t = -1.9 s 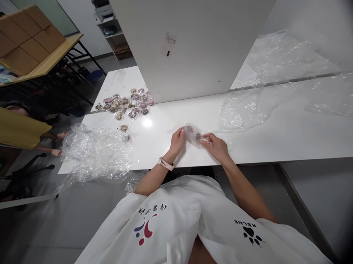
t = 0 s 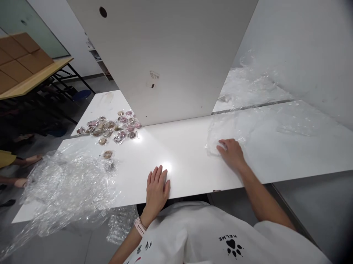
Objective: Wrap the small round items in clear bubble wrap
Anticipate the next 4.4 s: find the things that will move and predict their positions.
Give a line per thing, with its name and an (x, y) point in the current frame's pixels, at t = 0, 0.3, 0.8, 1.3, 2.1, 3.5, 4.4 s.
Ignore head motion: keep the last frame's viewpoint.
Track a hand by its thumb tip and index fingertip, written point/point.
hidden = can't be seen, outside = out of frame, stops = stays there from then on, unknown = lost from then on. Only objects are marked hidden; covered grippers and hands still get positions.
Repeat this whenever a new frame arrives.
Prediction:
clear bubble wrap sheet: (232, 133) (206, 158) (191, 163) (195, 155) (198, 149) (192, 153) (189, 164)
pair of small round packaged items: hidden hidden hidden (120, 139) (182, 159) (176, 164) (175, 171)
left hand: (167, 181)/(168, 171) (170, 173)/(172, 164) (168, 152)/(164, 143) (131, 139)/(121, 133) (171, 163)/(182, 153) (170, 175)/(175, 163) (169, 178)/(172, 169)
right hand: (219, 143)/(219, 141) (171, 199)/(165, 192) (211, 186)/(208, 183) (202, 139)/(206, 129) (195, 146)/(194, 140) (179, 159)/(183, 163) (184, 167)/(183, 162)

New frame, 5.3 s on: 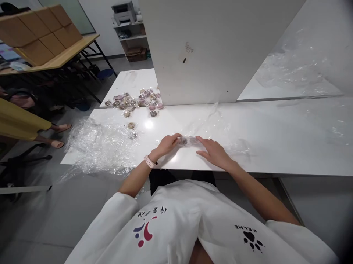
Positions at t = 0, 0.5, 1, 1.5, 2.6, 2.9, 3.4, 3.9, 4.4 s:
clear bubble wrap sheet: (204, 136) (205, 136) (199, 134) (199, 135) (236, 102) (244, 94) stops
pair of small round packaged items: (188, 141) (188, 141) (187, 136) (187, 130) hidden hidden hidden hidden hidden
clear bubble wrap sheet: (336, 117) (336, 117) (336, 117) (336, 117) (336, 117) (336, 117) (276, 124) (199, 141) (202, 138)
left hand: (181, 140)/(183, 139) (176, 147)/(182, 139) (179, 131)/(177, 131) (178, 132)/(179, 125) (203, 133)/(206, 133) (203, 133)/(206, 133) (202, 130)/(205, 128) (179, 129)/(179, 127) (157, 116)/(156, 109)
right hand: (198, 149)/(195, 139) (198, 147)/(196, 141) (201, 135)/(201, 137) (207, 141)/(208, 135) unknown

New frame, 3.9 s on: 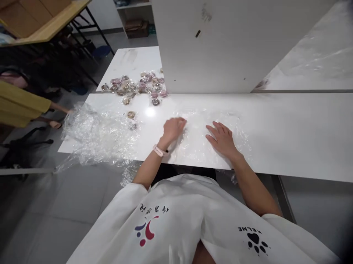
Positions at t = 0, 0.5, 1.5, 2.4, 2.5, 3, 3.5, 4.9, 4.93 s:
clear bubble wrap sheet: (207, 139) (210, 135) (214, 139) (204, 136) (203, 132) (202, 126) (197, 138) (254, 118) (266, 112)
pair of small round packaged items: hidden (153, 96) (198, 146) (194, 142) (192, 137) (197, 130) (193, 137) (254, 117) (267, 110)
left hand: (183, 122)/(184, 120) (159, 106)/(159, 97) (194, 169)/(193, 145) (176, 133)/(176, 135) (177, 125)/(178, 127) (193, 135)/(196, 126) (190, 132)/(188, 131) (202, 129)/(204, 125) (200, 127)/(201, 123)
right hand: (209, 135)/(207, 128) (207, 136)/(205, 127) (213, 170)/(212, 156) (222, 137)/(222, 141) (217, 128)/(220, 133) (201, 138)/(200, 126) (205, 133)/(207, 134) (258, 115)/(259, 116) (269, 108)/(269, 109)

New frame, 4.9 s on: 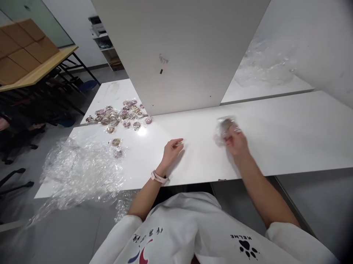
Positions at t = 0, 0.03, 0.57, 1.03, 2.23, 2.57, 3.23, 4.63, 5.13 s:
clear bubble wrap sheet: (225, 129) (233, 122) (228, 96) (228, 96) (228, 96) (228, 96) hidden hidden hidden
pair of small round packaged items: (226, 128) (234, 120) hidden hidden hidden hidden hidden hidden hidden
clear bubble wrap sheet: hidden hidden hidden (271, 90) (194, 157) (185, 160) (192, 158) (196, 152) (188, 149)
pair of small round pink items: hidden hidden hidden hidden (143, 123) (138, 124) (180, 158) (183, 159) (183, 151)
left hand: (183, 146)/(184, 142) (181, 145)/(182, 140) (176, 140)/(179, 140) (177, 139)/(180, 139) (151, 127)/(151, 124) (144, 128)/(144, 124) (185, 163)/(185, 160) (173, 159)/(173, 155) (173, 160)/(179, 151)
right hand: (227, 126)/(228, 126) (234, 119)/(235, 119) (241, 88)/(235, 90) (259, 105)/(254, 108) (175, 179)/(168, 173) (200, 156)/(194, 151) (194, 182)/(191, 169) (195, 162)/(192, 161) (189, 156)/(188, 148)

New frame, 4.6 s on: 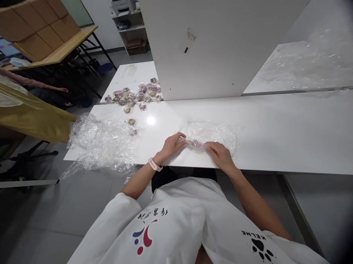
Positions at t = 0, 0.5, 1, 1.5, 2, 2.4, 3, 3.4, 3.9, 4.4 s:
clear bubble wrap sheet: (208, 138) (201, 134) (195, 127) (198, 124) (250, 122) (251, 85) (252, 85) (252, 85) (252, 85) hidden
pair of small round pink items: (195, 143) (197, 135) (193, 125) (196, 121) (250, 121) hidden hidden hidden hidden hidden
clear bubble wrap sheet: hidden hidden hidden hidden hidden hidden (327, 94) (220, 139) (204, 143) (204, 141)
left hand: (186, 141)/(185, 138) (185, 142)/(192, 135) (184, 121)/(185, 119) (189, 124)/(192, 113) (194, 145)/(196, 136) (181, 152)/(185, 139) (181, 152)/(184, 140) (191, 137)/(192, 128) (164, 115)/(166, 114) (148, 99)/(147, 96)
right hand: (207, 146)/(203, 146) (202, 140)/(201, 133) (205, 123)/(205, 125) (215, 125)/(211, 125) (251, 119)/(249, 120) (252, 76)/(251, 79) (292, 105)/(284, 112) (185, 166)/(180, 160) (232, 148)/(231, 147) (203, 147)/(200, 142)

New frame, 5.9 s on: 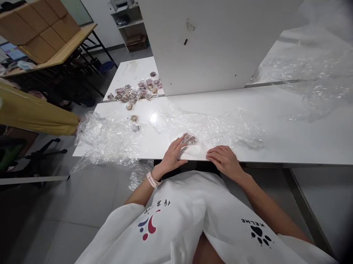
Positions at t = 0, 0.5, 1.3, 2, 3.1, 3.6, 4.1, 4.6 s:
clear bubble wrap sheet: (208, 131) (205, 127) (203, 128) (200, 129) (201, 130) (208, 137) (223, 131) hidden
pair of small round packaged items: (189, 139) (189, 136) (190, 133) (189, 129) (199, 130) (209, 137) (224, 129) hidden
left hand: (190, 161)/(190, 144) (182, 132)/(183, 137) (185, 136)/(188, 132) (179, 131)/(181, 130) (192, 125)/(198, 126) (204, 131)/(203, 124) (216, 135)/(215, 127) (189, 138)/(190, 127)
right hand: (209, 155)/(207, 157) (198, 106)/(200, 107) (194, 134)/(191, 133) (199, 131)/(197, 131) (206, 132)/(204, 125) (210, 141)/(207, 134) (228, 128)/(223, 124) unknown

